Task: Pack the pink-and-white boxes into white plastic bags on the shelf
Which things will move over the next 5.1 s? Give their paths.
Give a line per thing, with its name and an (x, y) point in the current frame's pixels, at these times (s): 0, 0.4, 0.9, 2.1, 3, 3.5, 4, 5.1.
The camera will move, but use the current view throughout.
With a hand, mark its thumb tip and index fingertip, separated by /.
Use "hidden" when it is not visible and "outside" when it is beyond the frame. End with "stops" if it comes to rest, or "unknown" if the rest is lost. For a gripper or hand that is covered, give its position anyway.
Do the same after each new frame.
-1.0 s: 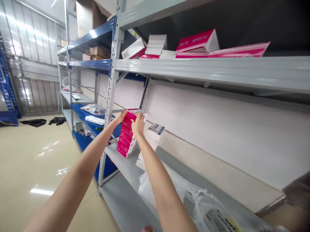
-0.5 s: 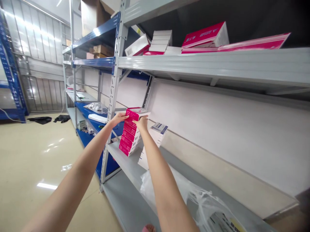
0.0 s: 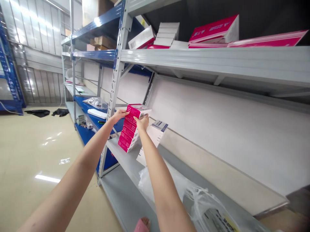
white plastic bag with yellow smiley print: (213, 214) (213, 214) (213, 214) (213, 214) outside outside outside outside
left hand: (131, 113)/(132, 114) (130, 113)/(131, 114) (130, 113)/(130, 113) (128, 156)/(129, 144) (219, 224)/(217, 201) outside outside (241, 219)/(230, 220)
right hand: (135, 117)/(147, 112) (135, 116)/(147, 114) (135, 116)/(146, 114) (189, 190)/(194, 183) outside outside outside outside

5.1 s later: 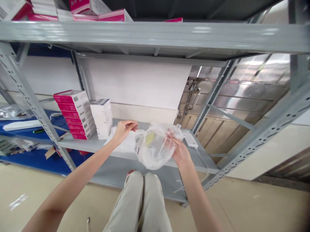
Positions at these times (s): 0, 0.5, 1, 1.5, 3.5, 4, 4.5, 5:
white plastic bag with yellow smiley print: (155, 146) (153, 142) (150, 141) (152, 141) (141, 130) (147, 132) (144, 134) (146, 145)
left hand: (138, 124)/(138, 128) (148, 122)/(146, 122) (142, 117)/(138, 119) (139, 119)/(138, 121) (124, 122)/(127, 129) (139, 135)/(138, 138) (125, 122)/(123, 124) (119, 117)/(119, 119)

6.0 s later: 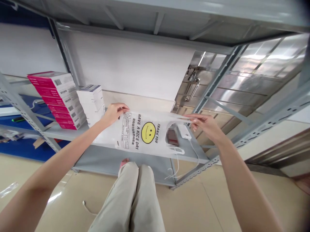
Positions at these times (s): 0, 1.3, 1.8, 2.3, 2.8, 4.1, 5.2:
white plastic bag with yellow smiley print: (148, 133) (120, 131) (117, 130) (121, 127) (121, 126) (120, 123) (120, 123)
left hand: (127, 111)/(128, 112) (121, 137)/(123, 128) (119, 147)/(124, 137) (120, 142)/(126, 134) (120, 139)/(126, 131) (147, 131)/(148, 129) (146, 133)/(146, 132)
right hand: (188, 119)/(185, 117) (138, 124)/(143, 119) (121, 125)/(121, 119) (117, 118)/(121, 115) (118, 117)/(120, 115) (152, 132)/(148, 132) (152, 133)/(149, 132)

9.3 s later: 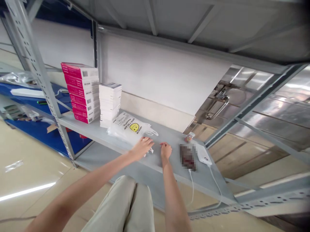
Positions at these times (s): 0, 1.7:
white plastic bag with yellow smiley print: (132, 128) (164, 144)
left hand: (145, 148)/(152, 145) (145, 128)/(155, 135)
right hand: (164, 145)/(159, 144) (178, 146)/(174, 144)

